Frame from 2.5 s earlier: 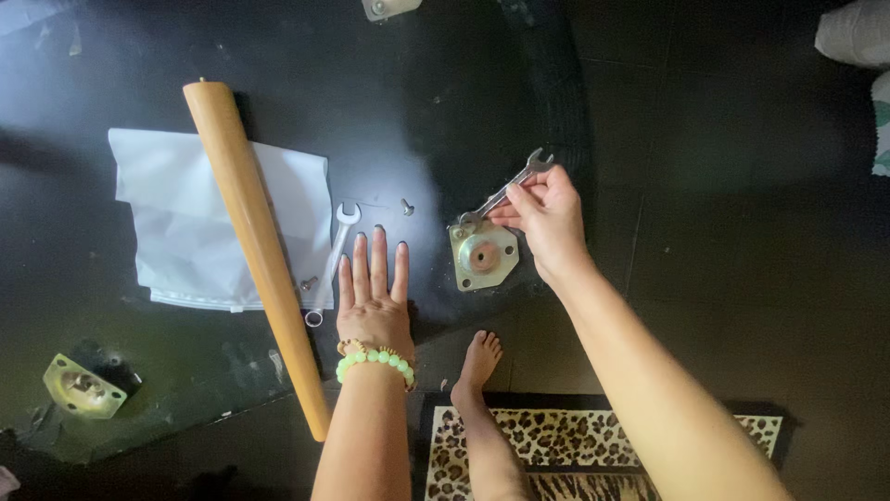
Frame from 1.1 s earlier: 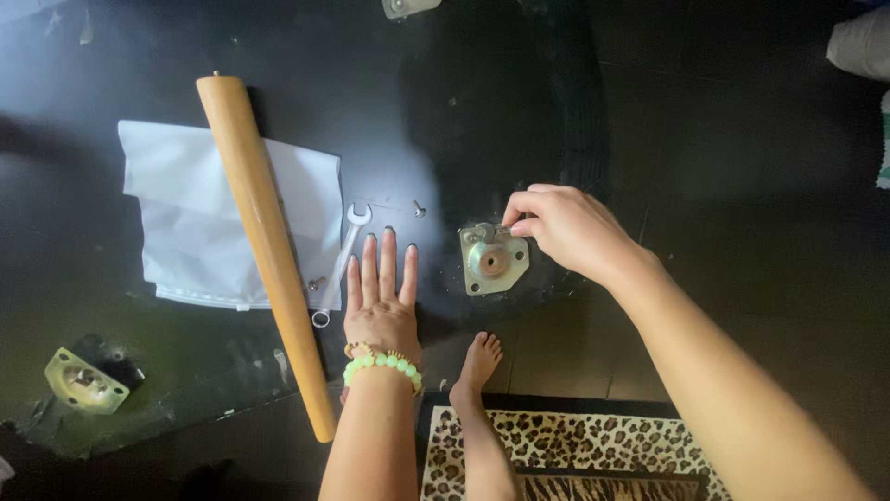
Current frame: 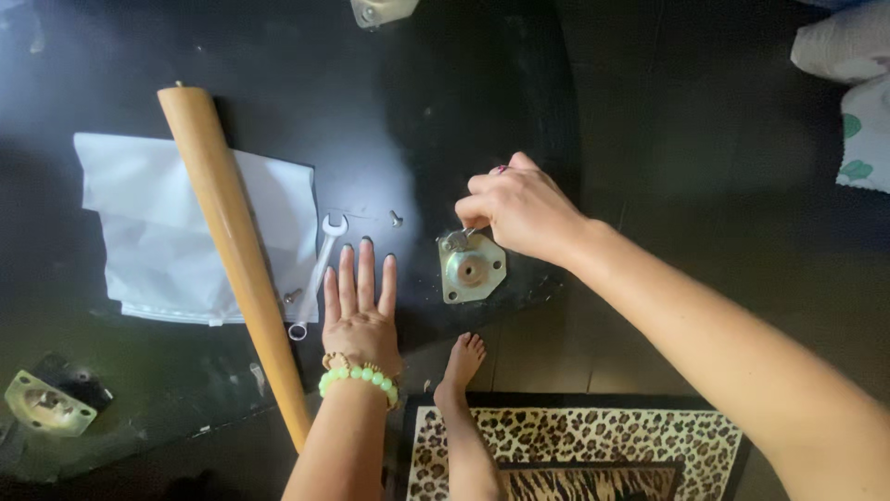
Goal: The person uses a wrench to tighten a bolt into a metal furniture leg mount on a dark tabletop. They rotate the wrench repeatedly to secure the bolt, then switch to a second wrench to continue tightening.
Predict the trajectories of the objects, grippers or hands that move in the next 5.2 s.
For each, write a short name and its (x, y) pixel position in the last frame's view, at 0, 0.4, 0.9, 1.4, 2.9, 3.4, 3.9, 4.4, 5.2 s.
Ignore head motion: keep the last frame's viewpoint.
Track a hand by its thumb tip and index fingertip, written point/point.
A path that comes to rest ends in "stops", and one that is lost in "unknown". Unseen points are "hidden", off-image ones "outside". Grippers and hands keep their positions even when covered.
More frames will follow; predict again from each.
silver double open-ended wrench: (463, 234) (463, 235) (462, 221) (461, 207) hidden (482, 248) (474, 248) (476, 238) (469, 254)
right hand: (477, 214)/(474, 225) (463, 210)/(469, 226) (399, 232)/(412, 234) (472, 190)/(470, 196) (382, 219)/(394, 222) (493, 248)/(497, 246) (481, 246)/(484, 248) (485, 231)/(486, 234) (485, 252)/(484, 255)

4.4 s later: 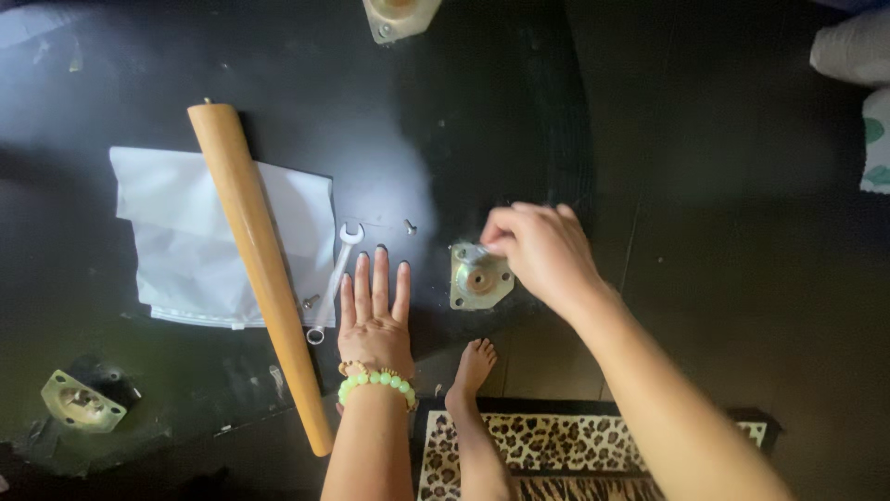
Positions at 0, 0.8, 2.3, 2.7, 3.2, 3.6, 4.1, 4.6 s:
silver double open-ended wrench: (484, 250) (477, 265) (486, 278) (471, 280) (425, 230) (474, 279) (471, 271) (477, 249)
left hand: (388, 342)/(398, 262) (388, 336)/(397, 262) (380, 343)/(396, 262) (391, 328)/(396, 257) (392, 324)/(398, 256) (382, 327)/(401, 255) stops
right hand: (493, 244)/(494, 246) (493, 264)/(492, 267) (492, 292)/(486, 279) (474, 286)/(474, 271) (443, 231)/(450, 224) (482, 291)/(483, 273) (476, 279)/(477, 264) (493, 252)/(487, 246)

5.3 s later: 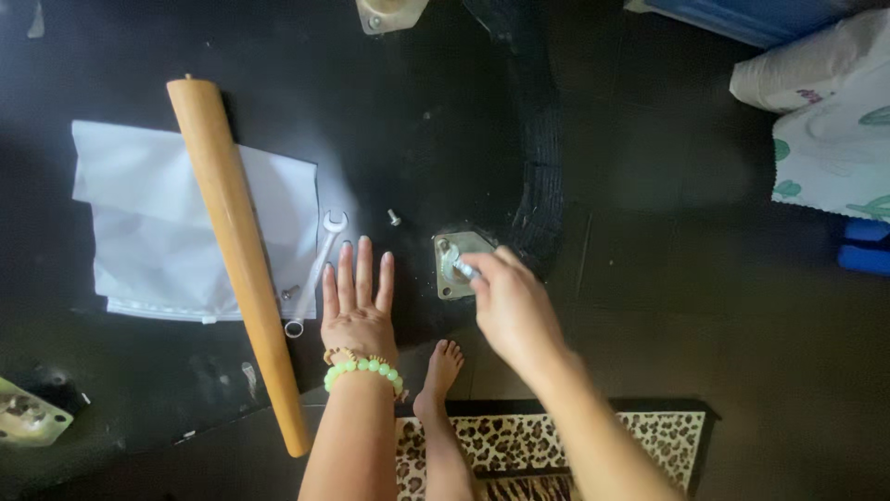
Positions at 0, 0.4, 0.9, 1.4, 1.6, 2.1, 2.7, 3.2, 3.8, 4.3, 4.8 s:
silver double open-ended wrench: (464, 266) (458, 268) (460, 255) (461, 261) (460, 261) (462, 249) (460, 267) (457, 265) (446, 206) (458, 268) (463, 261)
left hand: (374, 323)/(384, 252) (369, 323)/(384, 252) (368, 325)/(384, 252) (367, 324)/(384, 251) (370, 324)/(385, 249) (366, 333)/(386, 254) (364, 327)/(383, 252) (369, 328)/(382, 251) (401, 328)/(386, 254) (385, 325)/(386, 251) (366, 326)/(384, 250)
right hand: (478, 286)/(470, 268) (464, 283)/(462, 263) (472, 262)/(464, 252) (474, 269)/(464, 254) (475, 268)/(465, 255) (480, 241)/(464, 241) (466, 273)/(461, 259) (462, 277)/(459, 261) (466, 217)/(456, 209) (467, 276)/(466, 261) (470, 272)/(466, 257)

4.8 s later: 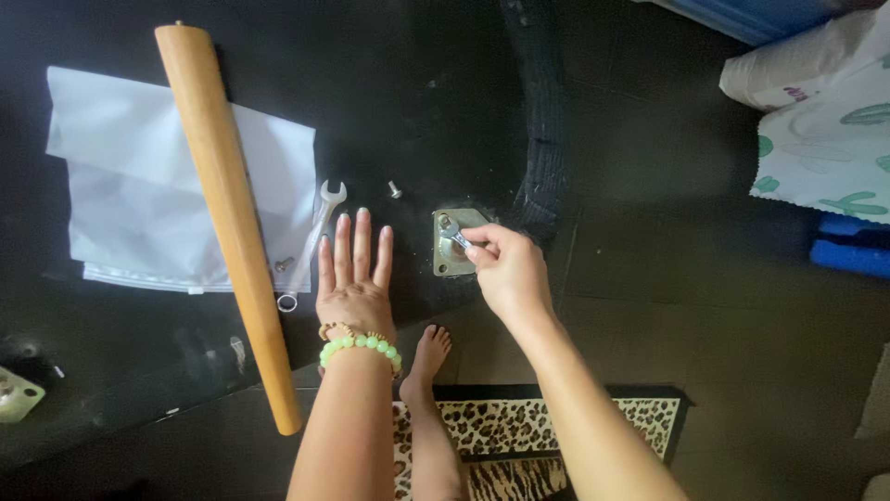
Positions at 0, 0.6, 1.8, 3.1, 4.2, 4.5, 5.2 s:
right hand: (469, 251)/(465, 236) (474, 222)/(465, 222) (459, 262)/(458, 247) (482, 242)/(470, 236) (468, 258)/(463, 248) (462, 256)/(462, 243) (471, 235)/(469, 232)

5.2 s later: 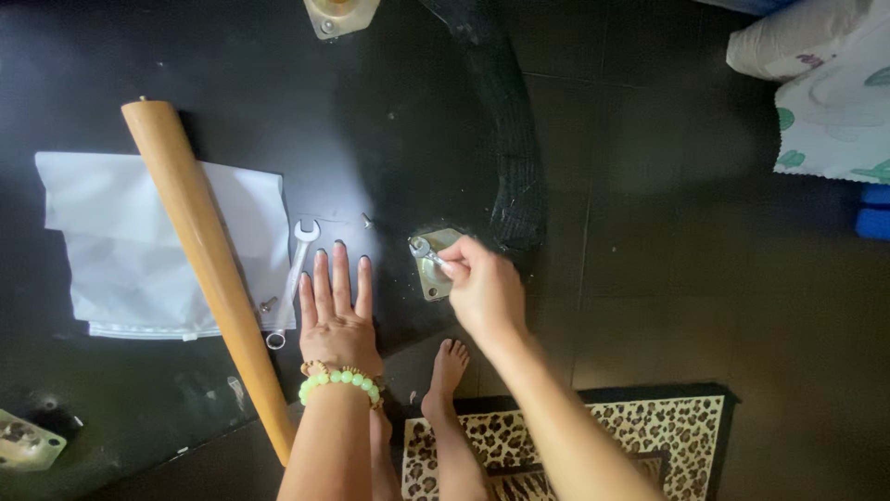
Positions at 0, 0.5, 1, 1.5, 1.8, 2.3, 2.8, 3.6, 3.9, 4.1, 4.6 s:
silver double open-ended wrench: (434, 257) (437, 265) (438, 256) (445, 234) (429, 229) (434, 267) (440, 271) (442, 256) (443, 269) (437, 265) (437, 263)
left hand: (357, 336)/(358, 254) (350, 326)/(361, 253) (354, 332)/(358, 255) (350, 328)/(360, 253) (350, 335)/(359, 254) (361, 353)/(355, 255) (362, 340)/(361, 250) (418, 327)/(364, 247) (419, 345)/(350, 247) stops
right hand: (446, 261)/(444, 258) (447, 270)/(447, 268) (452, 260)/(448, 256) (452, 227)/(452, 231) (444, 209)/(443, 214) (438, 286)/(437, 263) (445, 283)/(443, 261) (449, 267)/(446, 251) (452, 285)/(451, 269) (445, 275)/(445, 261) (445, 267)/(443, 258)

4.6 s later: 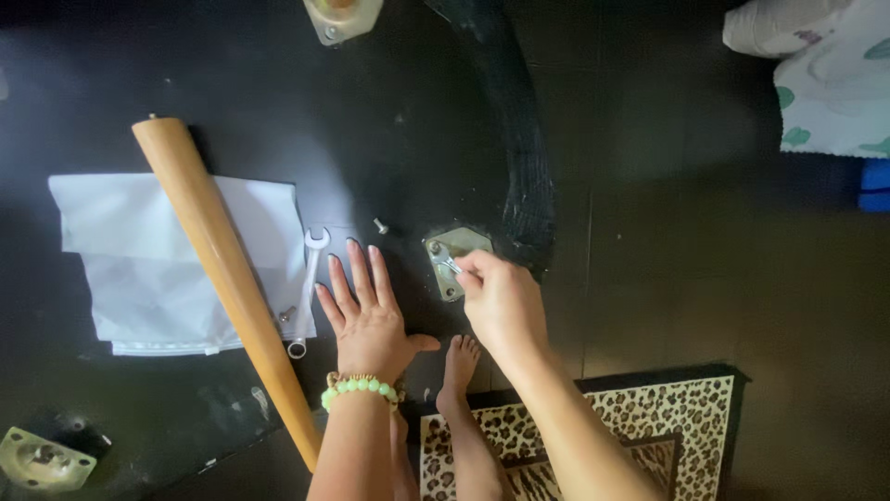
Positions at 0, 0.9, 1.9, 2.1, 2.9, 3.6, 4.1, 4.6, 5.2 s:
silver double open-ended wrench: (452, 264) (456, 245) (435, 228) (440, 234) (457, 260) (452, 256) (458, 251) (452, 234) (481, 252)
right hand: (460, 268)/(458, 259) (470, 243)/(466, 243) (439, 205)/(439, 218) (404, 209)/(414, 216) (469, 265)/(462, 257) (466, 265)/(462, 257) (470, 248)/(465, 249) (466, 221)/(454, 228) (489, 258)/(479, 253)

